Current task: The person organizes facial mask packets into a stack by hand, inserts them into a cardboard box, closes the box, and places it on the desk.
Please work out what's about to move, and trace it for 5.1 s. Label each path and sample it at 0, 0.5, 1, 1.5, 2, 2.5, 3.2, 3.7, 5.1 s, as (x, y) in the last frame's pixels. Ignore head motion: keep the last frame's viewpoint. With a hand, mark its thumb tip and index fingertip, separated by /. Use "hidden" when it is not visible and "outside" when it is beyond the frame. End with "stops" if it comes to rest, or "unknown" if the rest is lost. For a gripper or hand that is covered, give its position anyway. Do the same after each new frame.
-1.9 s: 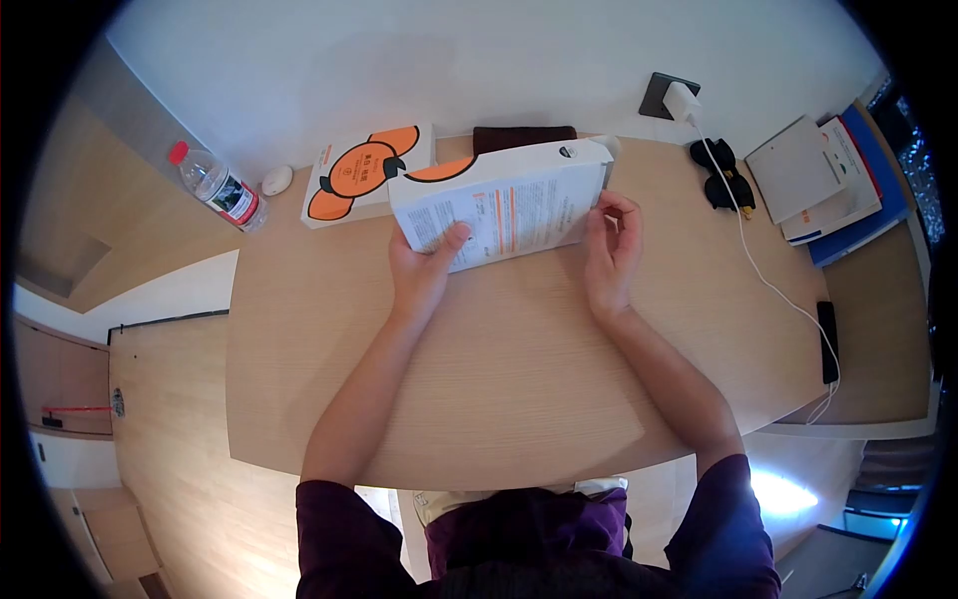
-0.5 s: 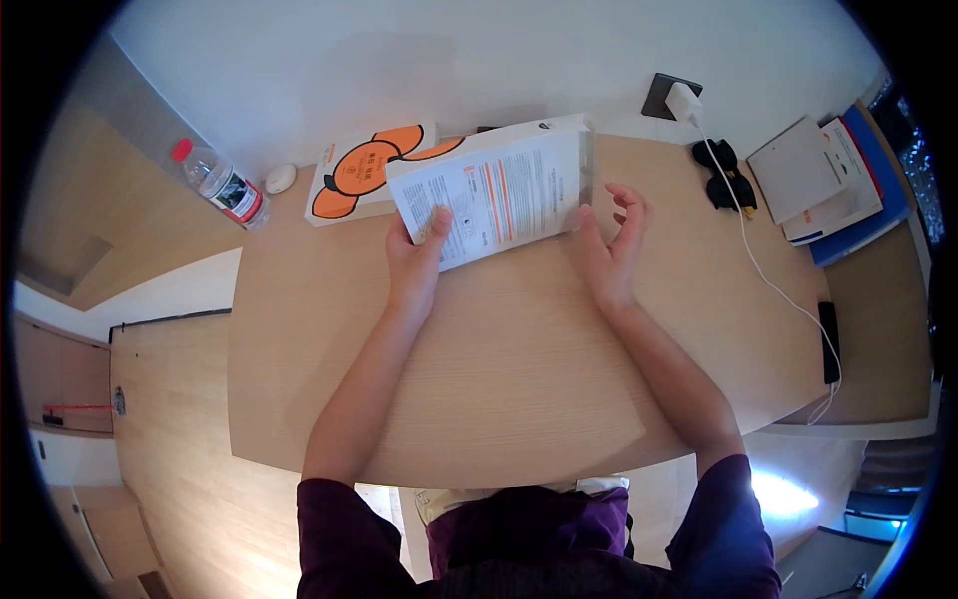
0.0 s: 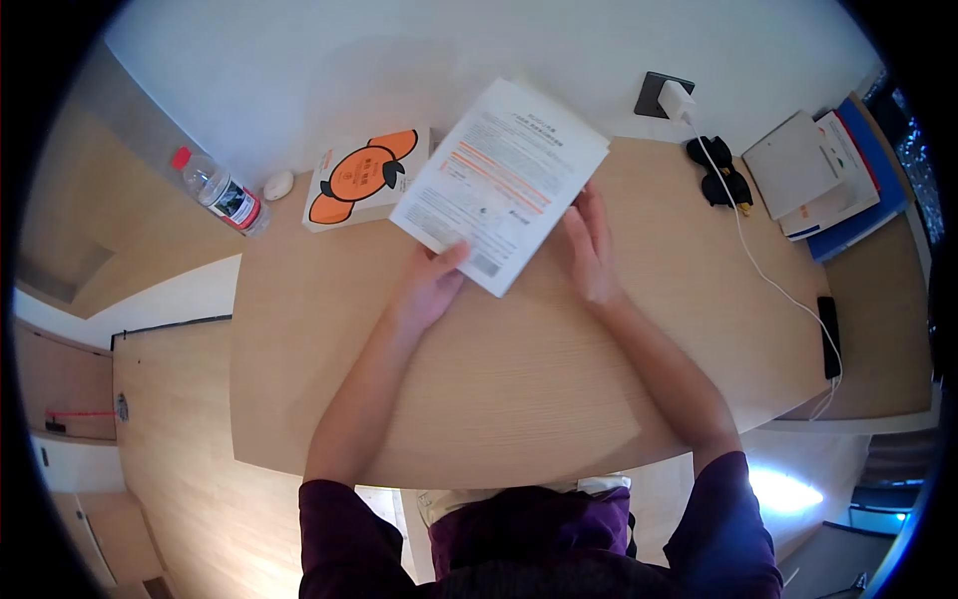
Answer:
white and orange facial mask box: (500, 184) (547, 210) (529, 279) (530, 280) (526, 286) (529, 296) (531, 309) (537, 319) (541, 337)
left hand: (459, 242)/(461, 213) (505, 293)/(522, 279) (470, 233)/(458, 197) (471, 239)/(456, 201) (463, 244)/(451, 206) (453, 228)/(447, 210) (458, 230)/(468, 223) (465, 226)/(474, 249) (492, 253)/(503, 249)
right hand: (572, 206)/(577, 173) (605, 194)/(588, 172) (584, 215)/(583, 175) (585, 211)/(593, 189) (580, 209)/(570, 192) (590, 207)/(562, 207) (573, 211)/(581, 201) (555, 228)/(544, 218) (549, 235)/(553, 242)

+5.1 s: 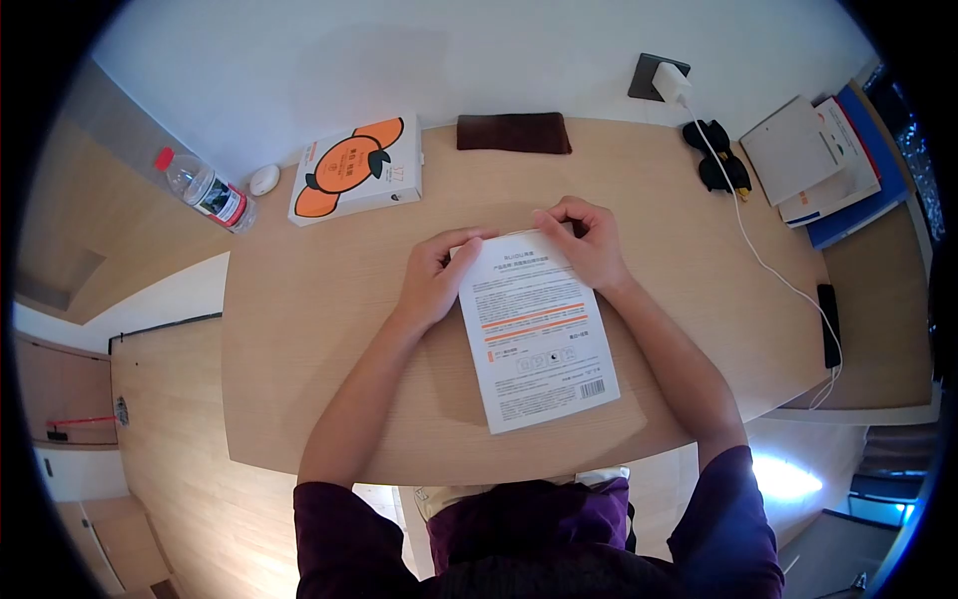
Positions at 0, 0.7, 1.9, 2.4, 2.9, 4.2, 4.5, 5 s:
white and orange facial mask box: (534, 328) (528, 334) (510, 289) (509, 288) (515, 295) (520, 316) (514, 305) (465, 203)
left hand: (481, 242)/(493, 237) (479, 242)/(490, 248) (442, 216)/(453, 209) (441, 216)/(450, 210) (452, 222)/(459, 212) (459, 230)/(478, 221) (444, 216)/(466, 217) (356, 200)/(381, 180)
right hand: (540, 222)/(544, 229) (551, 210)/(553, 211) (543, 216)/(550, 189) (544, 217)/(548, 189) (551, 220)/(553, 191) (552, 205)/(532, 213) (560, 200)/(538, 190) (538, 236)/(529, 204)

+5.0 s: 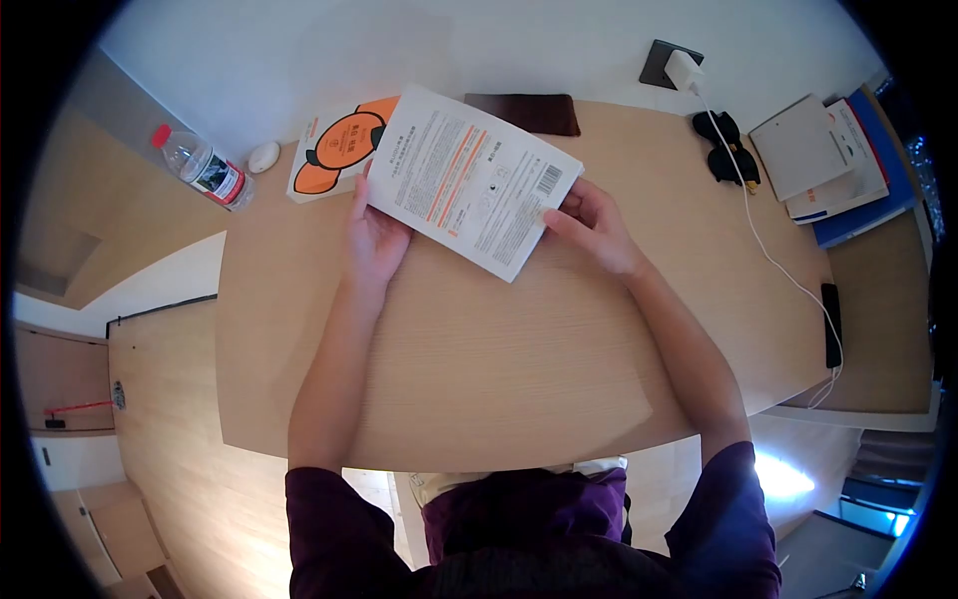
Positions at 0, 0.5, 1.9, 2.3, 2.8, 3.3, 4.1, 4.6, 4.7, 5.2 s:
white and orange facial mask box: (470, 181) (472, 177) (473, 159) (470, 160) (467, 162) (468, 163) (468, 163) (468, 163) (469, 163) (481, 155)
left hand: (357, 176)/(383, 157) (361, 176)/(387, 154) (370, 179)/(374, 173) (367, 178)/(370, 172) (363, 178)/(364, 188) (364, 179)/(365, 189) (365, 179)/(365, 187) (365, 179)/(365, 187) (364, 179)/(365, 186) (341, 175)/(386, 147)
right hand: (545, 217)/(536, 184) (546, 207)/(541, 191) (546, 196)/(539, 187) (542, 197)/(535, 193) (539, 199)/(531, 196) (538, 200)/(530, 194) (539, 198)/(532, 195) (539, 198)/(532, 195) (540, 199)/(531, 194) (539, 217)/(544, 190)

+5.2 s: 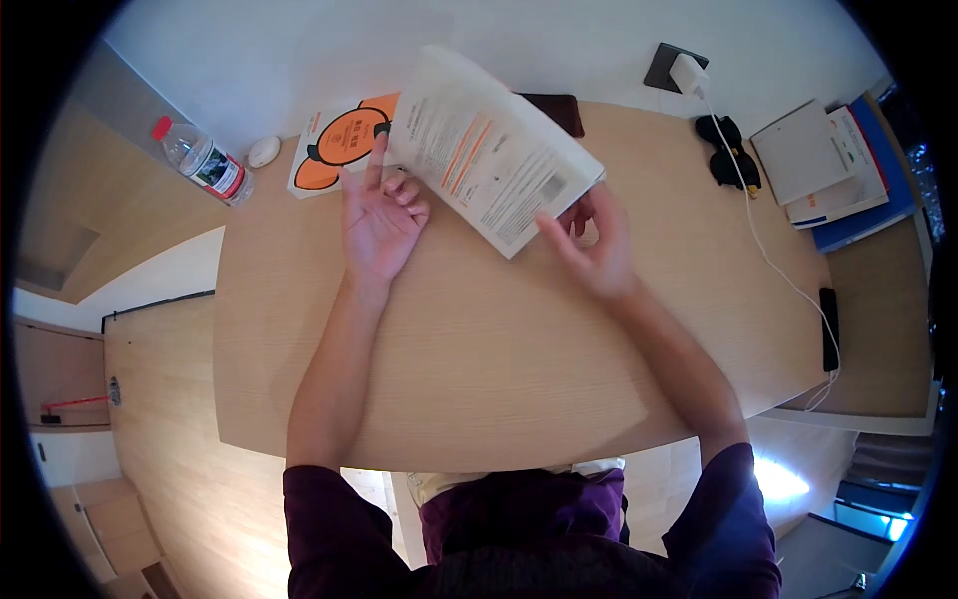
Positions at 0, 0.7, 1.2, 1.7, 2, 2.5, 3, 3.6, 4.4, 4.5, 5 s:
white and orange facial mask box: (488, 153) (459, 164) (428, 153) (389, 139) (374, 124) (339, 124) stops
dark brown folded cloth: (555, 111) (555, 111) (555, 111) (555, 111) (555, 111) (555, 111) (555, 111) (555, 111) (555, 111) (521, 110) (482, 166)
left hand: (345, 170)/(391, 143) (391, 176)/(408, 163) (373, 175)/(382, 162) (342, 172)/(363, 157) (360, 170)/(374, 165) (348, 171)/(347, 165) (303, 197)/(267, 190) (319, 182)/(279, 172) (310, 187)/(255, 173) (330, 187)/(283, 146) (464, 203)/(476, 168)
right hand: (545, 216)/(550, 190) (537, 231)/(521, 215) (506, 253)/(497, 209) (459, 205)/(464, 146) (443, 163)/(455, 111) (417, 161)/(407, 121) (420, 166)/(435, 117) (419, 176)/(426, 119) (474, 135)/(487, 86) (506, 135)/(521, 96) (465, 222)/(480, 171)

